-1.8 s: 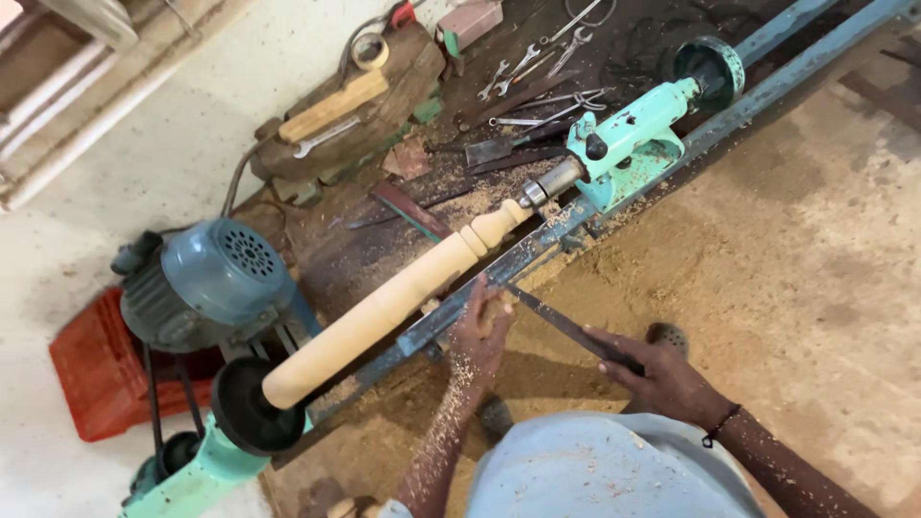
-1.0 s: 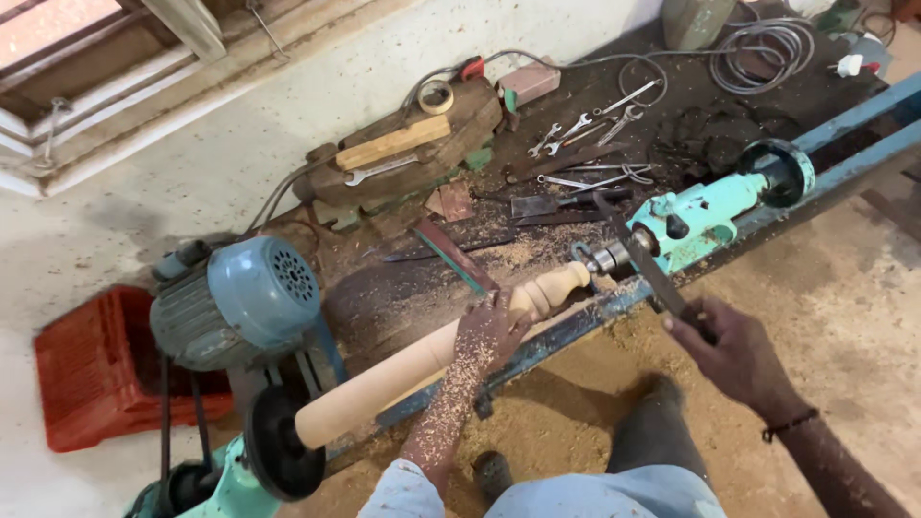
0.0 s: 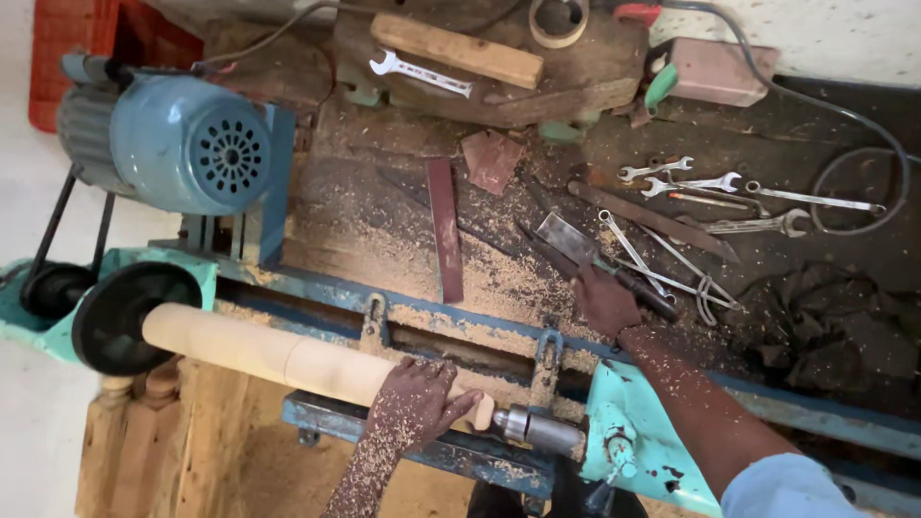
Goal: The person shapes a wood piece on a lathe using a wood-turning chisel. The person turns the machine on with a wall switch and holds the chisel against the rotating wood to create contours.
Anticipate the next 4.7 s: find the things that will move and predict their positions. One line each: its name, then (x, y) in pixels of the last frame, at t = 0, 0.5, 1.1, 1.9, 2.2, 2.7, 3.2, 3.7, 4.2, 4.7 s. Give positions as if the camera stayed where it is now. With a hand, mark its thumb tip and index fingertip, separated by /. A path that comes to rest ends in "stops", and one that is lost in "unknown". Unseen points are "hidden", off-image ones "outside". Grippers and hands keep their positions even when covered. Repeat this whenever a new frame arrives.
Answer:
dark flat steel turning chisel: (564, 269) (552, 308) stops
rusty brown pointed turning chisel: (577, 304) (577, 304) (577, 304) (554, 305) (565, 301) (549, 355) outside outside outside outside
left hand: (476, 399)/(449, 369) (496, 395)/(486, 385) (618, 507)/(616, 486) (488, 428)/(470, 412) (503, 433)/(475, 423) (489, 414)/(482, 382) (430, 458)/(452, 445) (448, 506)/(469, 484) (443, 499)/(470, 477) (440, 502)/(462, 477)
right hand: (576, 283)/(582, 274) (600, 301)/(608, 291) (597, 299)/(606, 275) (577, 334)/(590, 311) (586, 315)/(595, 306) (599, 353)/(620, 326) outside outside outside outside

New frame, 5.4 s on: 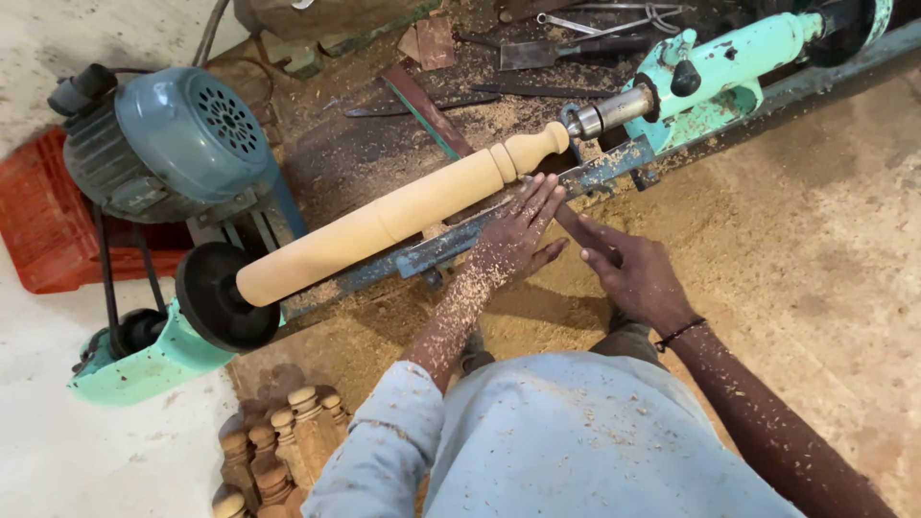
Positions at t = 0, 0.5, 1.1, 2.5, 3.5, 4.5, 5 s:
rusty brown pointed turning chisel: (576, 227) (578, 229) (583, 226) (591, 195) (602, 187) (591, 182) (593, 196)
right hand: (584, 256)/(583, 218) (584, 259)/(591, 222) (590, 259)/(592, 221) (616, 218)/(598, 188) (637, 215)/(613, 183) (616, 207)/(599, 175) (609, 222)/(602, 190)

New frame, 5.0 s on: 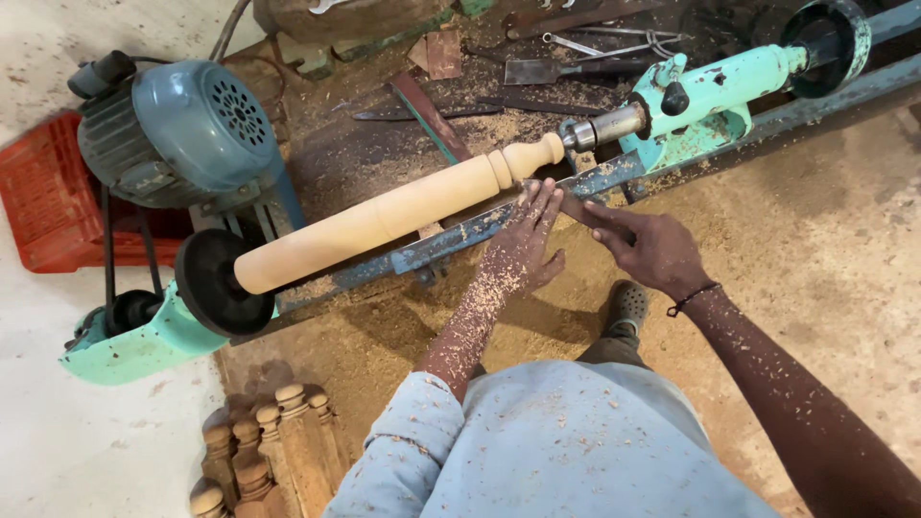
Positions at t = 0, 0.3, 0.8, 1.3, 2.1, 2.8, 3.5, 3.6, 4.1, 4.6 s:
rusty brown pointed turning chisel: (581, 211) (578, 219) (573, 233) (567, 240) (561, 247) (557, 244) (555, 244) (554, 245) (555, 245) (570, 243)
left hand: (561, 252)/(555, 189) (558, 256)/(555, 191) (552, 259)/(556, 196) (547, 262)/(556, 198) stops
right hand: (595, 237)/(589, 207) (589, 245)/(588, 215) (578, 257)/(584, 226) (569, 263)/(578, 232) (562, 273)/(568, 233) (560, 274)/(567, 231) (557, 274)/(565, 231) (558, 273)/(566, 234) (557, 273)/(564, 235) (580, 275)/(575, 236)

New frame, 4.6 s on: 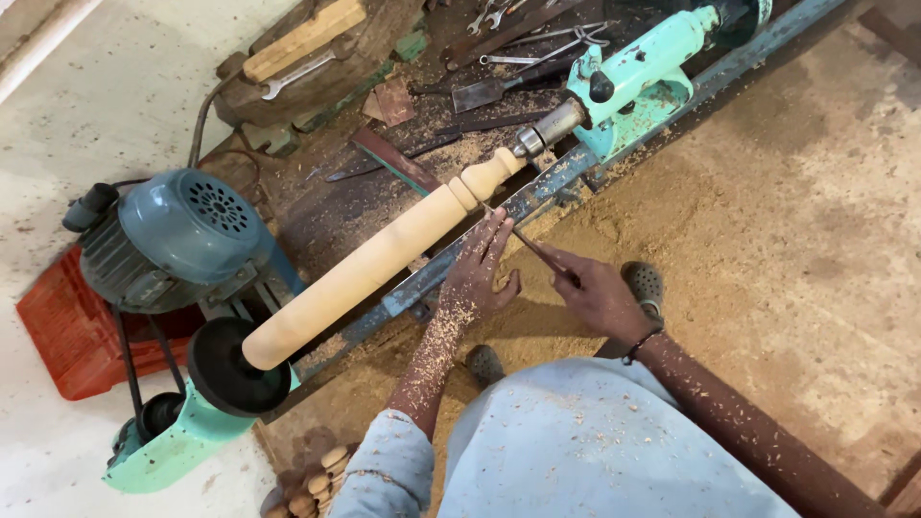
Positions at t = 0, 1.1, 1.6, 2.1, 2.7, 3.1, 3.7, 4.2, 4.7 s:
rusty brown pointed turning chisel: (535, 249) (535, 225) (535, 228) (535, 250) (518, 252) stops
left hand: (514, 270)/(508, 218) (512, 268)/(504, 219) (517, 273)/(503, 220) (518, 275)/(508, 222) (506, 271)/(492, 221) stops
right hand: (553, 278)/(539, 241) (563, 253)/(541, 217) (562, 254)/(539, 219) (553, 270)/(542, 247) (530, 275)/(518, 238) (528, 277)/(517, 243) (526, 276)/(515, 242) (532, 272)/(518, 238) (524, 267)/(511, 234)

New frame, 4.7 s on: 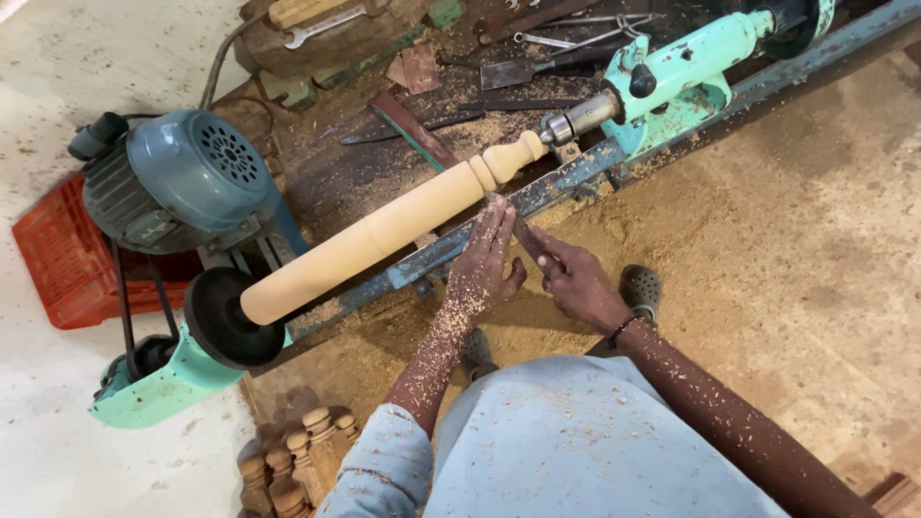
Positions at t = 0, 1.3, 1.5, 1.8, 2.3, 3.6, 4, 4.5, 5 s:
rusty brown pointed turning chisel: (528, 240) (528, 247) (526, 248) (526, 248) (535, 237) (546, 188) (549, 177) stops
left hand: (518, 262)/(507, 206) (518, 265)/(511, 207) (517, 265)/(510, 207) (517, 265)/(510, 207) (524, 264)/(510, 202) (553, 240)/(512, 179) (556, 235)/(513, 176) stops
right hand: (537, 258)/(527, 223) (536, 268)/(532, 232) (533, 265)/(529, 229) (532, 261)/(527, 224) (547, 256)/(536, 225) (571, 192)/(549, 181) (570, 179)/(547, 171) (576, 175)/(550, 169) (573, 173)/(550, 163)

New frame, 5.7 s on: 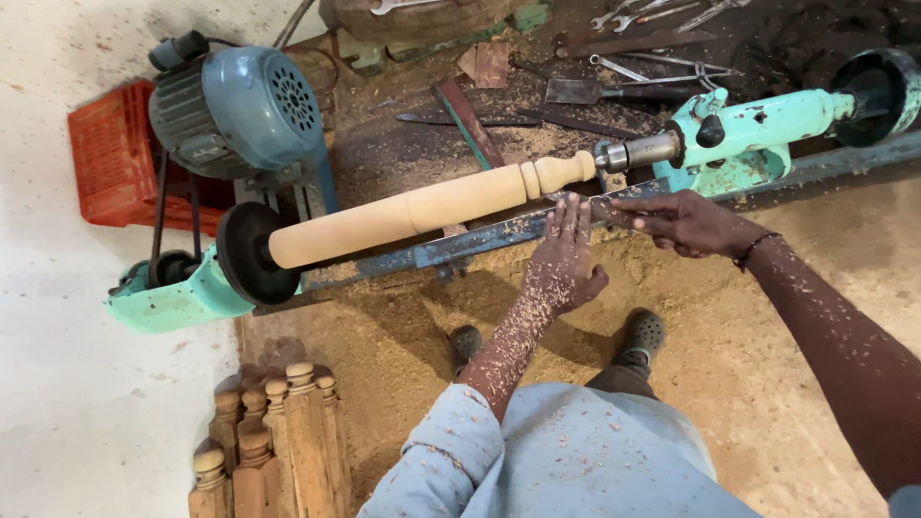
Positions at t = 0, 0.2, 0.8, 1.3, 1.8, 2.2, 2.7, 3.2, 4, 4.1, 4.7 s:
rusty brown pointed turning chisel: (606, 210) (609, 209) (610, 213) (605, 217) (603, 226) (604, 229) (604, 232) (602, 240) (592, 253) (592, 254) (584, 257)
left hand: (601, 269)/(579, 203) (603, 268)/(580, 200) (592, 267)/(580, 206) (585, 271)/(575, 206) (585, 275)/(574, 209) (583, 278)/(573, 210) (580, 278)/(573, 212) (578, 278)/(574, 215) stops
right hand: (632, 222)/(616, 204) (636, 216)/(619, 200) (631, 237)/(619, 206) (626, 247)/(611, 211) (619, 251)/(609, 216) (612, 254)/(606, 218) (612, 260)/(608, 225) (602, 264)/(604, 231) (584, 274)/(596, 242) (584, 275)/(595, 243) (578, 281)/(593, 249)

